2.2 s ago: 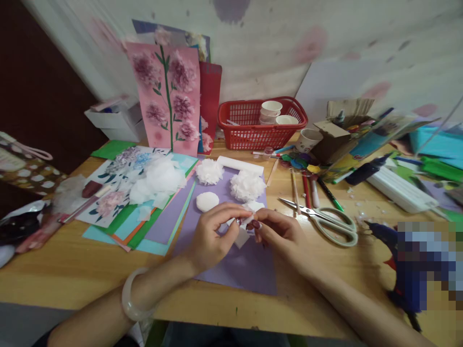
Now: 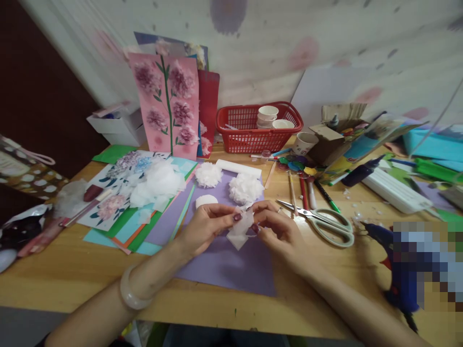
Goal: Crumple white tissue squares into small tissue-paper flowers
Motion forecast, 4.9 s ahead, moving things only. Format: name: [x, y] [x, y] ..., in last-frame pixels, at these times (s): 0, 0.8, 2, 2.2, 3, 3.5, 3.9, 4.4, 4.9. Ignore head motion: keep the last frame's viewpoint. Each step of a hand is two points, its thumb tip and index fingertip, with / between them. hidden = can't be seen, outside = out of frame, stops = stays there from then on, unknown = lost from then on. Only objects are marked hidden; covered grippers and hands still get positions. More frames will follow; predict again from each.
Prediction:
white tissue square: [244, 222] [172, 183] [187, 197] stops
white tissue square: hidden [235, 226] [238, 221] [238, 219] [236, 218] [242, 226] [241, 229] [245, 227] [240, 233]
left hand: [240, 216]/[236, 211] [181, 185]/[180, 173] [235, 225]/[239, 217] [236, 219]/[237, 213] [242, 223]/[231, 213] [241, 226]/[235, 224] [242, 232]/[228, 229] [245, 234]/[242, 230] [237, 232]/[229, 241]
right hand: [257, 226]/[252, 233] [246, 242]/[243, 240] [249, 229]/[241, 231] [247, 224]/[244, 226] [256, 226]/[260, 232] [246, 230]/[245, 235] [250, 229]/[250, 235] [249, 229]/[251, 234] [244, 238]/[244, 236]

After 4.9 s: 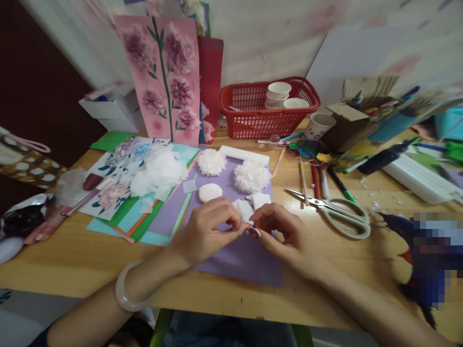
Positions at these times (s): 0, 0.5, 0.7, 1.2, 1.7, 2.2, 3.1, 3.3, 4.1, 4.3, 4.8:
white tissue square: [247, 225] [245, 228] [247, 228] [256, 215] [255, 215] [251, 216] [247, 205] [251, 216] stops
left hand: [244, 224]/[236, 233] [244, 233]/[234, 239] [246, 235]/[235, 239] [240, 223]/[253, 218] [243, 222]/[258, 216] [243, 215]/[247, 215] [242, 214]/[239, 213] [243, 219]/[247, 220] [241, 218]/[254, 215] [242, 219]/[255, 216] [244, 221]/[253, 214]
right hand: [253, 230]/[252, 228] [249, 236]/[245, 242] [247, 235]/[248, 243] [259, 225]/[249, 229] [259, 222]/[255, 230] [258, 222]/[256, 228] [268, 214]/[275, 227] [257, 223]/[259, 231] [260, 224]/[253, 226] [259, 223]/[251, 225] [256, 223]/[249, 226]

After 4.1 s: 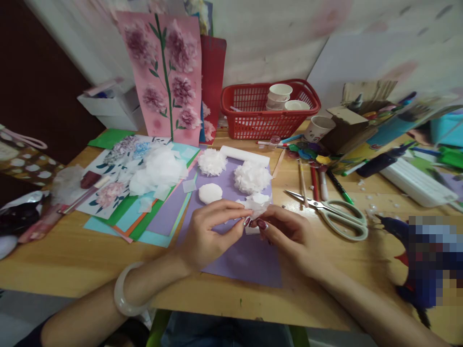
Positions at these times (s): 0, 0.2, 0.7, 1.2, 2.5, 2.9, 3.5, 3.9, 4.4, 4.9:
white tissue square: [255, 212] [256, 213] [255, 215] [255, 215] [254, 216] [256, 213] [261, 209] [254, 212] [257, 221] [257, 222]
left hand: [242, 219]/[256, 216] [242, 219]/[256, 217] [245, 222]/[254, 215] [243, 221]/[252, 217] [229, 198]/[232, 201] [170, 171]/[170, 170] [256, 218]/[256, 207] [250, 215]/[245, 218] [258, 230]/[248, 234] [258, 231]/[250, 234]
right hand: [261, 225]/[253, 227] [260, 224]/[251, 226] [256, 223]/[250, 227] [256, 225]/[250, 232] [265, 221]/[266, 229] [265, 217]/[266, 225] [267, 210]/[256, 220] [263, 217]/[254, 224] [261, 225]/[256, 236] [261, 226]/[255, 234]

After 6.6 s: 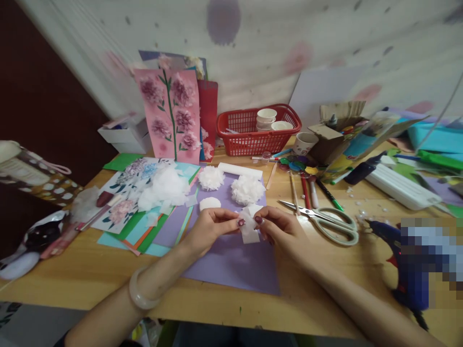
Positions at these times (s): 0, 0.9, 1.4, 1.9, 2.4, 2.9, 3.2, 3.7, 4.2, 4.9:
white tissue square: hidden [258, 216] [258, 217] [249, 212] [248, 223] [247, 233] [248, 234] [244, 231] [245, 229] [249, 225]
left hand: [244, 221]/[242, 220] [245, 225]/[245, 219] [243, 219]/[243, 218] [240, 212]/[241, 214] [249, 224]/[239, 225] [252, 243]/[233, 234] [252, 240]/[241, 230] [249, 233]/[239, 217] [246, 225]/[243, 210] [244, 223]/[239, 197]
right hand: [258, 219]/[255, 227] [269, 206]/[263, 216] [268, 209]/[265, 222] [256, 214]/[254, 213] [253, 222]/[256, 229] [250, 230]/[252, 240] [250, 231]/[252, 243] [249, 236]/[246, 243] [251, 231]/[250, 243] [255, 225]/[252, 237]

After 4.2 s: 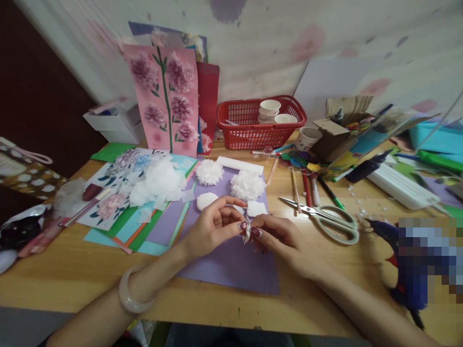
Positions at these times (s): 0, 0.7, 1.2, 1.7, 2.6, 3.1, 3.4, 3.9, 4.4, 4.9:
left hand: [248, 224]/[244, 208] [246, 223]/[239, 194] [246, 224]/[238, 195] [243, 221]/[236, 196] [243, 221]/[238, 193] [244, 222]/[237, 193] [244, 221]/[237, 193] [244, 220]/[238, 192] [245, 224]/[240, 196] [241, 221]/[240, 202]
right hand: [253, 231]/[251, 243] [257, 224]/[253, 236] [254, 225]/[250, 234] [256, 225]/[249, 233] [255, 224]/[251, 232] [256, 225]/[250, 233] stops

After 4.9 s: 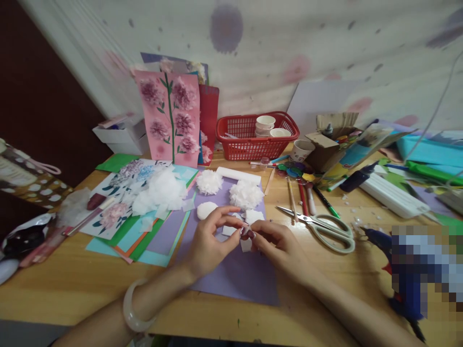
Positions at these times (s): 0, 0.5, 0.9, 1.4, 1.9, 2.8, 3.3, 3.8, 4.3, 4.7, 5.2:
left hand: [239, 229]/[238, 211] [238, 228]/[235, 214] [239, 226]/[231, 210] [242, 229]/[237, 214] [238, 229]/[237, 217] [237, 227]/[233, 213] [241, 228]/[241, 241] [244, 230]/[243, 244] [251, 236]/[240, 243] [236, 221]/[231, 238] [241, 224]/[235, 240]
right hand: [250, 233]/[246, 242] [253, 230]/[249, 245] [250, 233]/[249, 245] [254, 232]/[251, 241] [250, 235]/[250, 245] [250, 235]/[249, 249] [252, 232]/[251, 243] [250, 232]/[252, 246] [251, 235]/[252, 249] stops

